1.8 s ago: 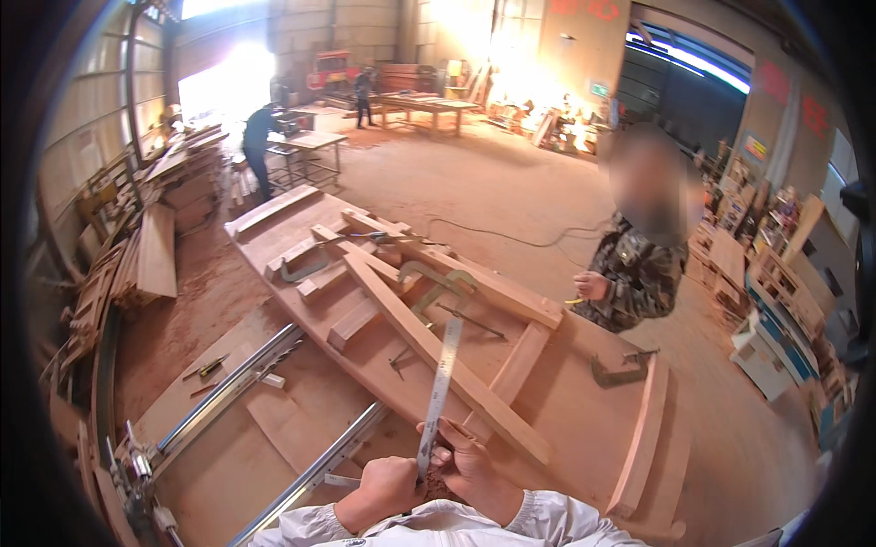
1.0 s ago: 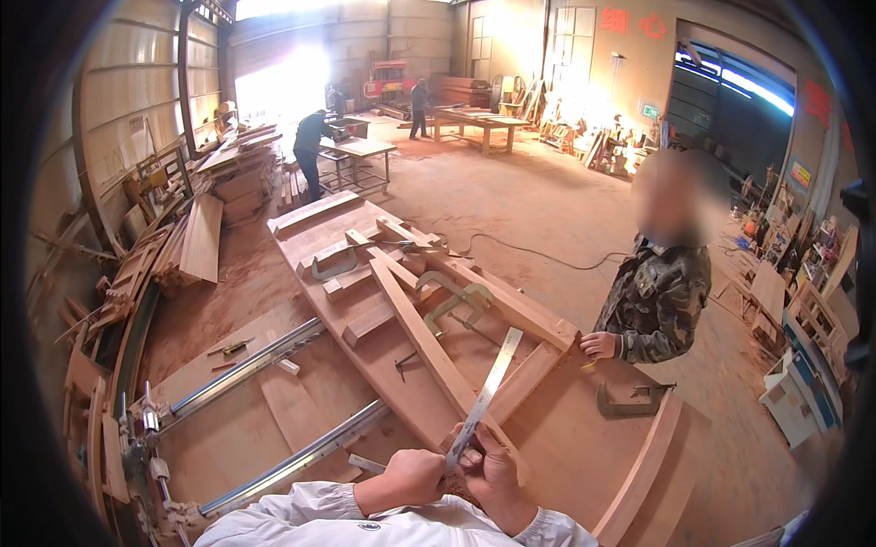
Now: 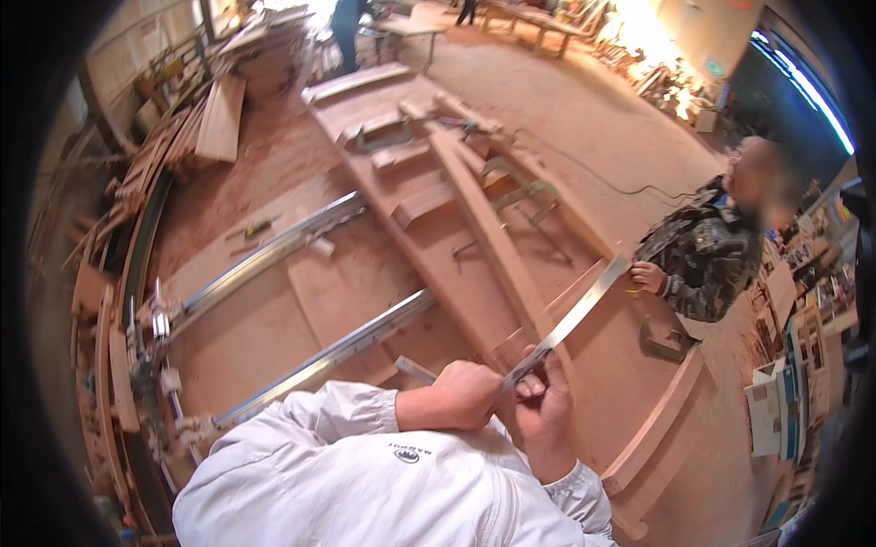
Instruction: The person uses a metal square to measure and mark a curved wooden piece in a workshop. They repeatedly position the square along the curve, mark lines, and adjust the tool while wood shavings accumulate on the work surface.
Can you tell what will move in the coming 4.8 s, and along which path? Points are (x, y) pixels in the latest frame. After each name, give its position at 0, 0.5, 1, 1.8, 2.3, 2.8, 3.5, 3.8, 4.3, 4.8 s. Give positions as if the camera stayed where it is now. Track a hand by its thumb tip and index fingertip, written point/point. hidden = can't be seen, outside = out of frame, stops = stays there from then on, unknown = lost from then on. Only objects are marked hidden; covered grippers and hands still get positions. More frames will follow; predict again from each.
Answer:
L-shaped steel square: (554, 338) (519, 336) (527, 329) (525, 325) (527, 331) (528, 331) (532, 329) stops
left hand: (484, 407)/(478, 401) (472, 421)/(468, 414) (476, 415)/(473, 408) (473, 413)/(469, 406) (472, 417)/(470, 408) (473, 417)/(471, 409) (476, 416)/(473, 407) stops
right hand: (556, 352)/(542, 350) (525, 347)/(514, 346) (531, 342)/(520, 341) (529, 342)/(519, 339) (532, 346)/(519, 343) (534, 347)/(521, 345) (538, 346)/(522, 344) (539, 345)/(524, 342) stops

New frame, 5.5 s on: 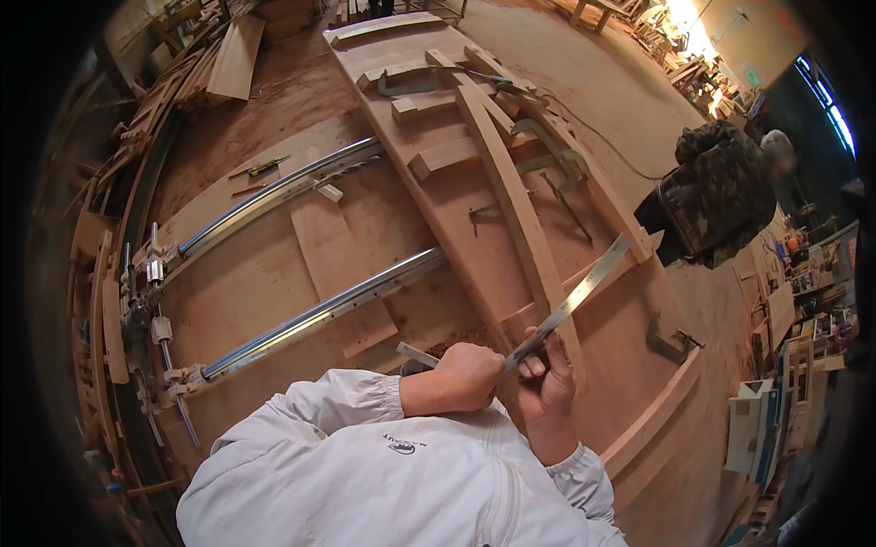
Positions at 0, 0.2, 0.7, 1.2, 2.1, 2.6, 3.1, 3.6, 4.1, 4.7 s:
L-shaped steel square: (558, 316) (567, 326) (582, 358) (575, 353) (584, 338) (584, 331) stops
left hand: (485, 387)/(481, 379) (488, 393)/(489, 386) (501, 409)/(500, 401) (517, 408)/(501, 388) (523, 392)/(510, 379) (527, 388)/(511, 373) (526, 384)/(509, 371) stops
right hand: (559, 335)/(549, 330) (567, 345)/(558, 340) (574, 374)/(558, 369) (582, 372)/(568, 365) (590, 360)/(575, 349) (586, 352)/(576, 340) stops

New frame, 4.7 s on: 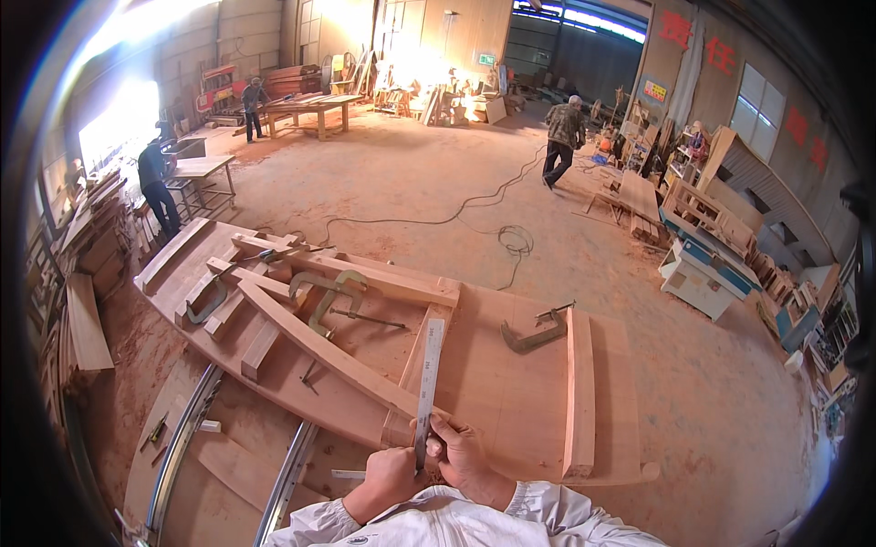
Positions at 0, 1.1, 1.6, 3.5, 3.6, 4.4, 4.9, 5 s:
L-shaped steel square: (426, 402) (435, 405) (414, 408) (419, 408) (420, 408) (402, 424) (386, 452) (389, 456)
left hand: (423, 473)/(409, 471) (424, 480)/(416, 478) (411, 488)/(406, 483) (414, 486)/(408, 483) (413, 486)/(408, 483) (415, 503)/(409, 498) (422, 519)/(414, 517) (427, 519)/(419, 518)
right hand: (436, 415)/(422, 416) (439, 420)/(428, 424) (419, 424)/(408, 425) (423, 425)/(413, 425) (423, 425)/(412, 425) (404, 439)/(393, 444) (393, 470)/(384, 474) (396, 473)/(388, 477)

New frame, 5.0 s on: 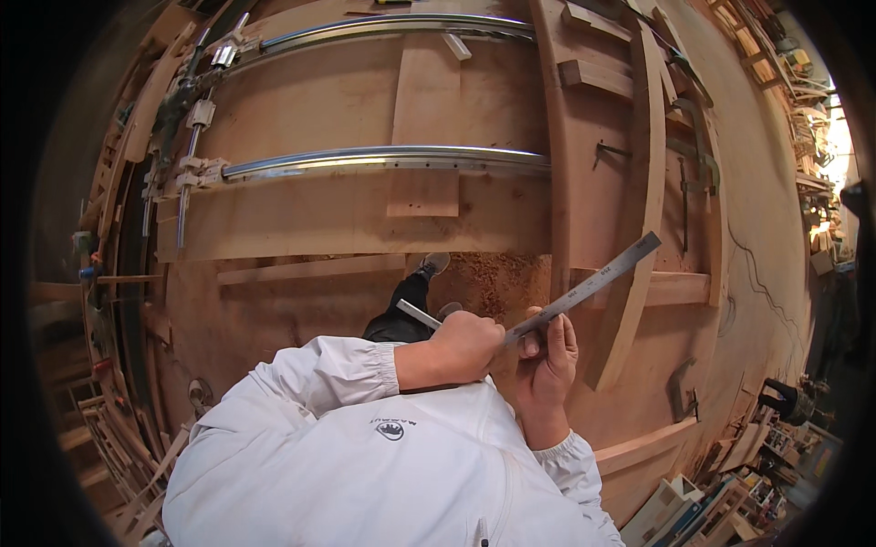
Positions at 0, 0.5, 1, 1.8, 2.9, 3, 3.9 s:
L-shaped steel square: (571, 298) (550, 293) (545, 284) (526, 262) (587, 182) (586, 184) (575, 226)
left hand: (488, 357)/(485, 346) (477, 351)/(471, 347) (468, 322)/(467, 316) (454, 291)/(456, 280) (420, 382)/(416, 382) (421, 382)/(418, 382) (442, 330)/(446, 331)
right hand: (560, 322)/(550, 311) (537, 314)/(524, 307) (507, 293)/(515, 276) (520, 261)/(521, 253) (594, 180)/(588, 169) (596, 178)/(589, 169) (620, 222)/(604, 212)

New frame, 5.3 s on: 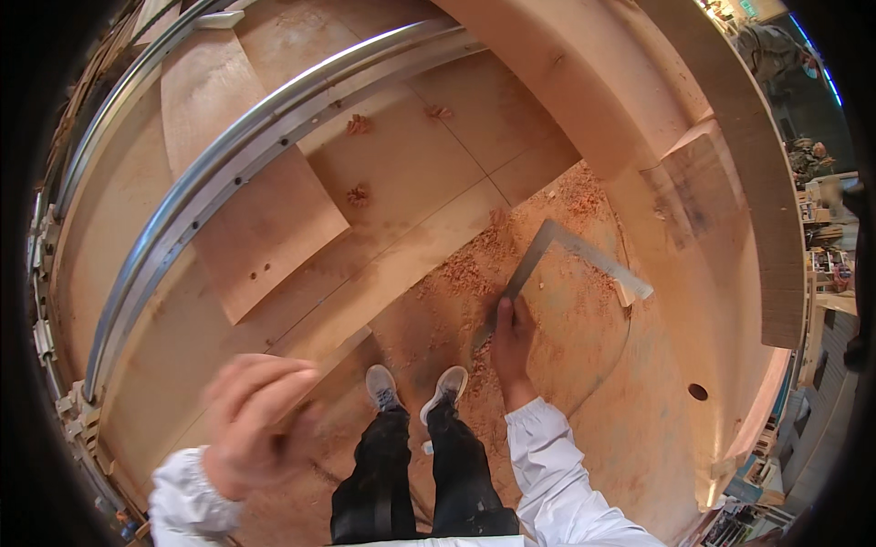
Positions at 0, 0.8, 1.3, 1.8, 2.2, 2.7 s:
L-shaped steel square: (534, 254) (563, 163) (563, 149) (563, 146) (573, 148) (582, 151)
left hand: (314, 402)/(308, 375) (281, 323)/(248, 252) (282, 326)/(245, 250) (278, 317)/(243, 249) (277, 318)/(241, 250) (262, 313)/(230, 247)
right hand: (504, 300)/(496, 292) (535, 195)/(521, 186) (541, 182)/(527, 174) (545, 176)/(530, 170) (548, 178)/(533, 173) (551, 179)/(536, 174)

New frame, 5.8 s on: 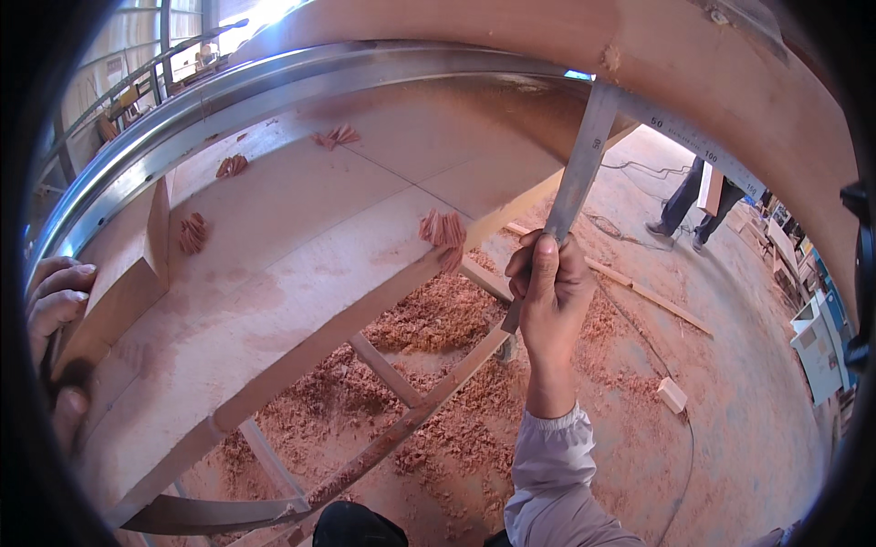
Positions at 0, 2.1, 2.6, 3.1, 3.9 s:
L-shaped steel square: (578, 178) (572, 172) (572, 175) (568, 174) (517, 167)
right hand: (546, 236)/(524, 246) (541, 237)/(517, 244) (541, 237)/(517, 245) (536, 237)/(515, 244) (515, 234)/(495, 251)

